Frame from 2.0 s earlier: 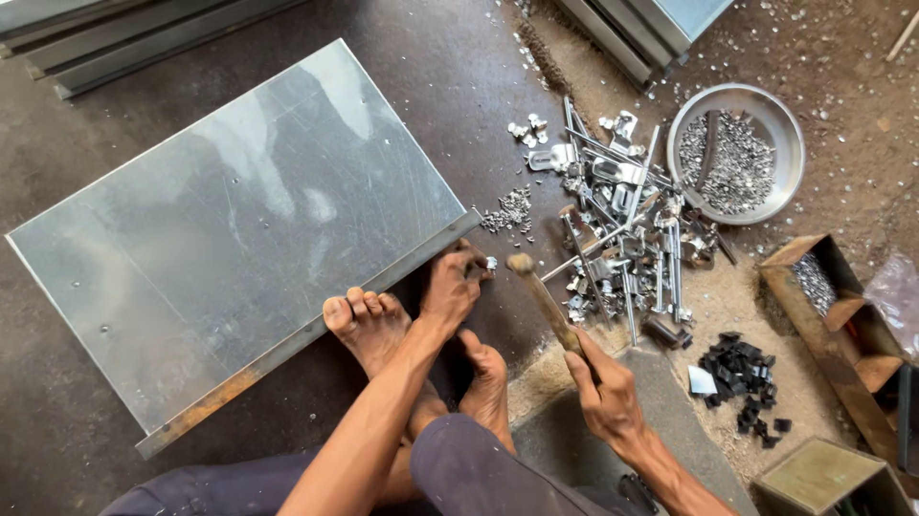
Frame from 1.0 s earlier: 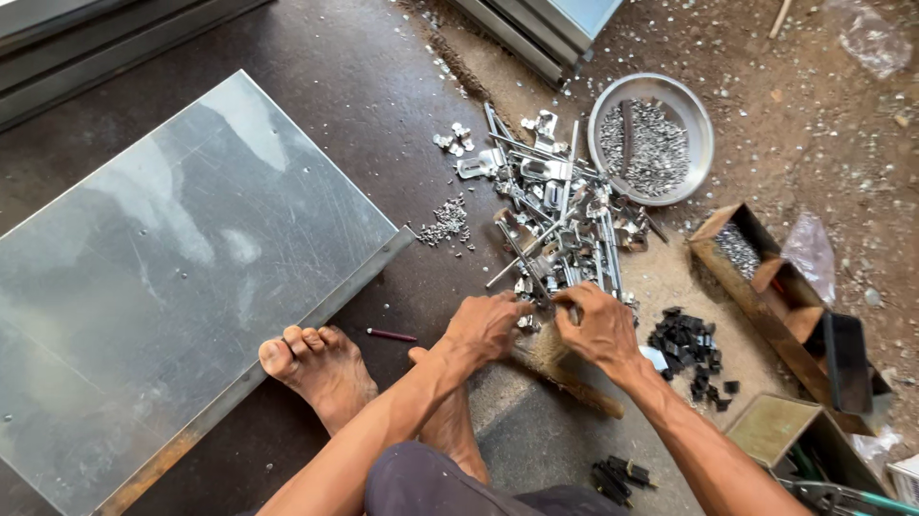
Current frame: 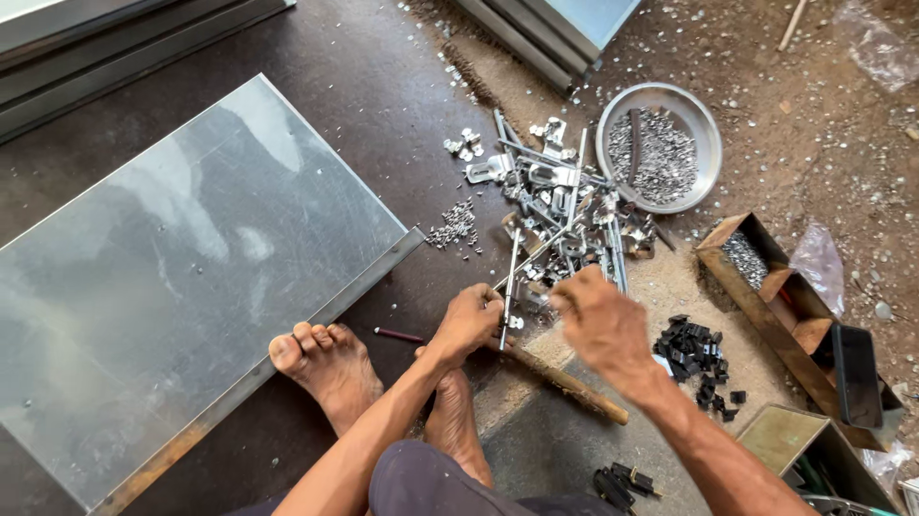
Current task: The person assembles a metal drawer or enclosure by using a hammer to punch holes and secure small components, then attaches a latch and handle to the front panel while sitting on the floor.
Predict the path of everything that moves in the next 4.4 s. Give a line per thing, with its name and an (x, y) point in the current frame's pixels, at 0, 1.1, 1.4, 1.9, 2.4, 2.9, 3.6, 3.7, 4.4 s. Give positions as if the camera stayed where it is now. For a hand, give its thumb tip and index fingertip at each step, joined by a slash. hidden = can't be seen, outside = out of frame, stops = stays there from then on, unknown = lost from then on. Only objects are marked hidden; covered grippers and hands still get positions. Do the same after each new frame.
steel latch bolt with hasp: hidden hidden (556, 182) (278, 237) (308, 340) (328, 350) (218, 270) (207, 279) (210, 319)
small steel guide bracket: hidden hidden (215, 314) (187, 312) (324, 389) (343, 383) (220, 248) (207, 257) (217, 344)
small steel guide bracket: hidden hidden (266, 288) (266, 288) (266, 288) (262, 288) (196, 297) (182, 305) (196, 292)
small steel latch staple: hidden hidden (119, 315) (119, 315) (119, 315) (119, 315) (180, 307) (185, 307) (231, 301)
left hand: (500, 302)/(503, 307) (310, 292)/(293, 290) (177, 328)/(169, 314) (188, 322)/(210, 310) (192, 288)/(181, 265) (246, 289)/(253, 272) (221, 331)/(219, 316) (224, 336)/(225, 321) (216, 362)/(207, 347)
right hand: (556, 299)/(561, 301) (600, 275)/(608, 262) (551, 228)/(551, 210) (308, 281)/(304, 293) (340, 307)/(347, 333) (352, 325)/(364, 343) (255, 296)/(247, 303) (247, 304)/(238, 310) (259, 319)/(221, 310)

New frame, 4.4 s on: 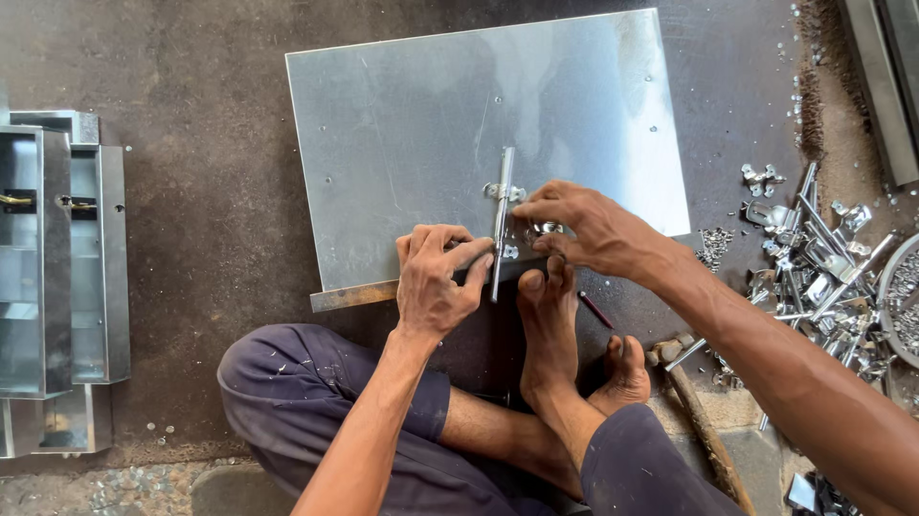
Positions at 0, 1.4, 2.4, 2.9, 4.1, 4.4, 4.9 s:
small steel guide bracket: (504, 192) (487, 181) (502, 182) (503, 186) (496, 176) stops
dark red pencil: (595, 310) (586, 294) (556, 231) (545, 242) (566, 240) (542, 263) (536, 261)
left hand: (486, 262)/(488, 245) (493, 178)/(465, 160) (505, 186)/(484, 152) (502, 190)/(486, 168) (506, 236)/(493, 155) (503, 246)/(491, 157) (503, 247)/(494, 162)
right hand: (539, 250)/(511, 220) (594, 299)/(600, 286) (554, 256)/(541, 225) (550, 257)/(532, 231) (550, 248)/(550, 230) (534, 272)/(528, 252) (528, 271)/(524, 251)

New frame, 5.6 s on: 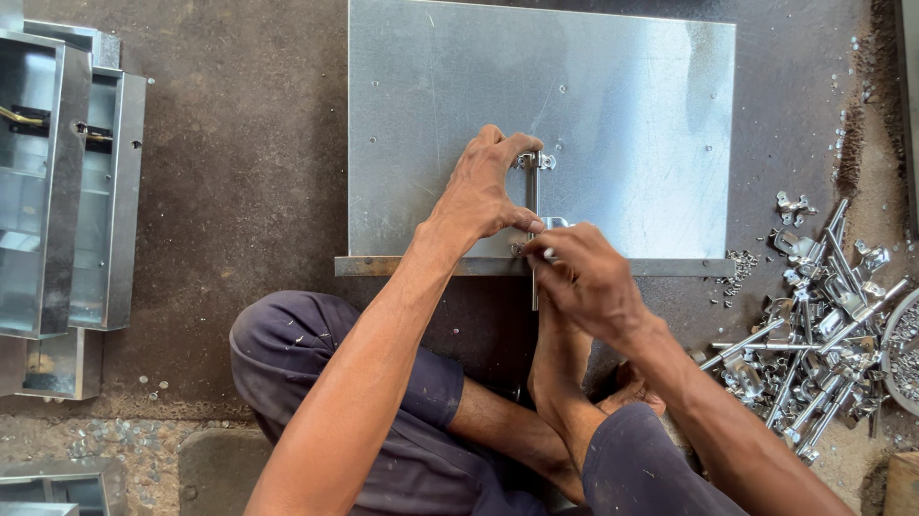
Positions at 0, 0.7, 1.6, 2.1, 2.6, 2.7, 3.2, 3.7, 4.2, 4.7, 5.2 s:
rectangular sheet metal panel: (540, 140) (540, 140) (540, 140) (540, 140) (540, 140) (540, 140) (540, 140) (540, 140) (540, 140) (540, 140) (572, 181)
steel latch bolt with hasp: (536, 229) (537, 232) (536, 237) (545, 238) (530, 230) (533, 229) (532, 232) (529, 239) (302, 163) (320, 231) (320, 231)
small steel guide bracket: (536, 254) (536, 254) (536, 254) (536, 254) (536, 254) (536, 254) (536, 254) (536, 254) (322, 181) (324, 247) (324, 247)
small steel guide bracket: (536, 161) (538, 162) (538, 165) (557, 170) (544, 164) (544, 164) (544, 164) (544, 164) (285, 98) (313, 167) (313, 167)
small steel latch staple: (584, 241) (584, 241) (584, 241) (584, 241) (579, 237) (582, 235) (585, 242) (580, 247) (600, 255) (631, 318) (631, 318)
dark red pencil: (537, 251) (572, 158) (607, 168) (630, 253) (615, 255) (614, 254) (623, 248) (653, 294) (631, 271) (624, 309) (618, 342)
left hand: (540, 235)/(539, 147) (534, 239)/(539, 153) (535, 242)/(537, 156) (546, 227)/(542, 172) (577, 255)/(575, 226) (578, 256)/(576, 228) (573, 259)/(576, 234) (559, 255)/(558, 190) (295, 140)/(285, 102) (432, 302)/(448, 312) (457, 277)/(469, 273)
right hand: (539, 255)/(540, 238) (563, 163)/(564, 151) (589, 173)/(588, 166) (627, 238)/(605, 248) (621, 259)/(626, 241) (612, 264)/(616, 246) (618, 256)/(619, 243) (640, 292)/(640, 289) (623, 270)/(631, 260) (648, 313)/(651, 305) (734, 275)/(724, 274)

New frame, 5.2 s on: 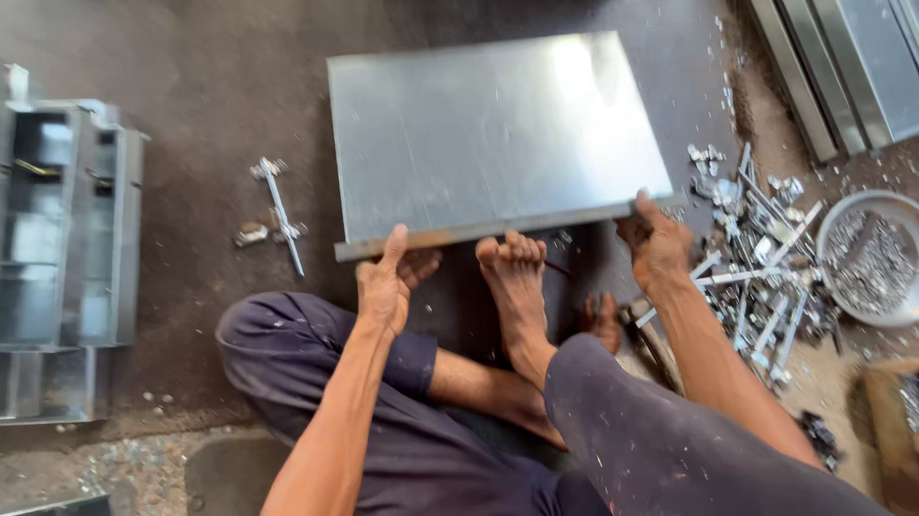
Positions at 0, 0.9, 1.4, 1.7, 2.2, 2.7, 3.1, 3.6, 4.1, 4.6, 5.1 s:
rectangular sheet metal panel: (492, 143) (513, 148) (500, 157) (510, 136) (502, 135) (511, 141) stops
wooden-handled hammer: (653, 351) (653, 351) (653, 351) (653, 351) (653, 351) (653, 351) (657, 317) (581, 252) (643, 253) (605, 261) (622, 265)
round-headed steel punch: hidden hidden (464, 293) (334, 164) (324, 166) (384, 171) (506, 193) (506, 200) (508, 190) (498, 188) (507, 193)
left hand: (401, 221)/(414, 223) (442, 258)/(448, 265) (434, 307)/(443, 302) (326, 165)/(322, 160) (334, 180)/(327, 182) (390, 180)/(394, 180) (502, 201)/(505, 189) (500, 202)/(507, 183) (503, 200)/(507, 185) (500, 193)/(508, 176) (511, 201)/(518, 189)
right hand: (640, 192)/(635, 196) (658, 219)/(650, 223) (674, 359)/(693, 347) (655, 180)/(643, 190) (624, 219)/(625, 216) (650, 392)/(675, 382) (671, 385)/(674, 353) (621, 309)/(612, 287) (660, 308)/(658, 294) (638, 314)/(632, 289) (636, 332)/(642, 291)

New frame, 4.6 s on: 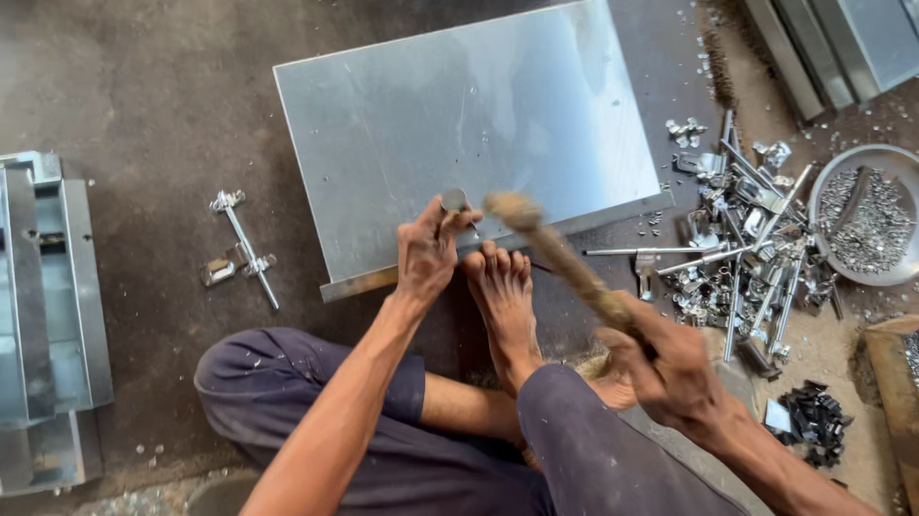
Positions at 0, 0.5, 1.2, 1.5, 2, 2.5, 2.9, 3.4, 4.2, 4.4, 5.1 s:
rectangular sheet metal panel: (471, 148) (471, 148) (471, 148) (471, 148) (471, 148) (471, 148) (471, 148) (471, 148) (460, 143) (454, 138) (456, 152)
wooden-handled hammer: (574, 275) (595, 272) (576, 268) (574, 271) (611, 248) (614, 228) (617, 251) (690, 262) (616, 270) (616, 273) (506, 208)
round-headed steel punch: (457, 205) (467, 209) (503, 203) (502, 209) (534, 162) (541, 167) (516, 152) (552, 190) (264, 213) (283, 209) (291, 218)
left hand: (460, 210)/(465, 191) (473, 216)/(477, 204) (495, 211)/(505, 191) (498, 216)/(506, 199) (527, 174)/(532, 158) (532, 178)/(534, 163) (528, 165)/(538, 156) (542, 202)/(546, 187) (290, 187)/(298, 193) (310, 223)/(304, 227) (302, 234)/(294, 236)
right hand: (615, 328)/(606, 300) (617, 341)/(619, 294) (626, 339)/(615, 307) (611, 341)/(608, 312) (622, 304)/(618, 288) (642, 295)/(636, 278) (639, 312)/(639, 279) (705, 333)/(697, 302) (632, 325)/(637, 306) (634, 325)/(637, 308) (537, 260)/(539, 239)

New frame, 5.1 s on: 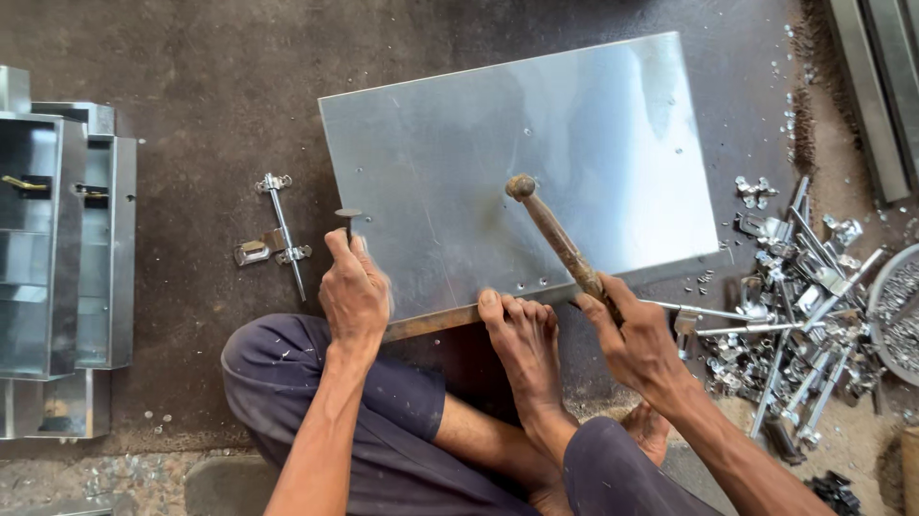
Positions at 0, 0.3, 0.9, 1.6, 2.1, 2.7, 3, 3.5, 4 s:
wooden-handled hammer: (563, 247) (562, 261) (563, 258) (605, 224) (643, 243) (613, 230) (606, 244) (661, 370) (675, 396)
round-headed steel punch: (349, 222) (412, 180) (467, 165) (507, 175) (507, 174) (538, 169) (540, 177) (480, 367) (280, 248)
left hand: (357, 239)/(349, 240) (423, 184)/(426, 180) (479, 174)/(479, 163) (508, 182)/(510, 166) (509, 180)/(511, 174) (532, 184)/(532, 175) (542, 185)/(541, 175) (461, 357)/(462, 348) (317, 260)/(268, 225)
right hand: (586, 306)/(590, 284) (586, 314)/(589, 291) (589, 311)/(591, 296) (632, 298)/(630, 275) (648, 313)/(645, 284) (636, 306)/(638, 271) (636, 320)/(637, 306) (688, 394)/(705, 370) (692, 290)/(684, 274)

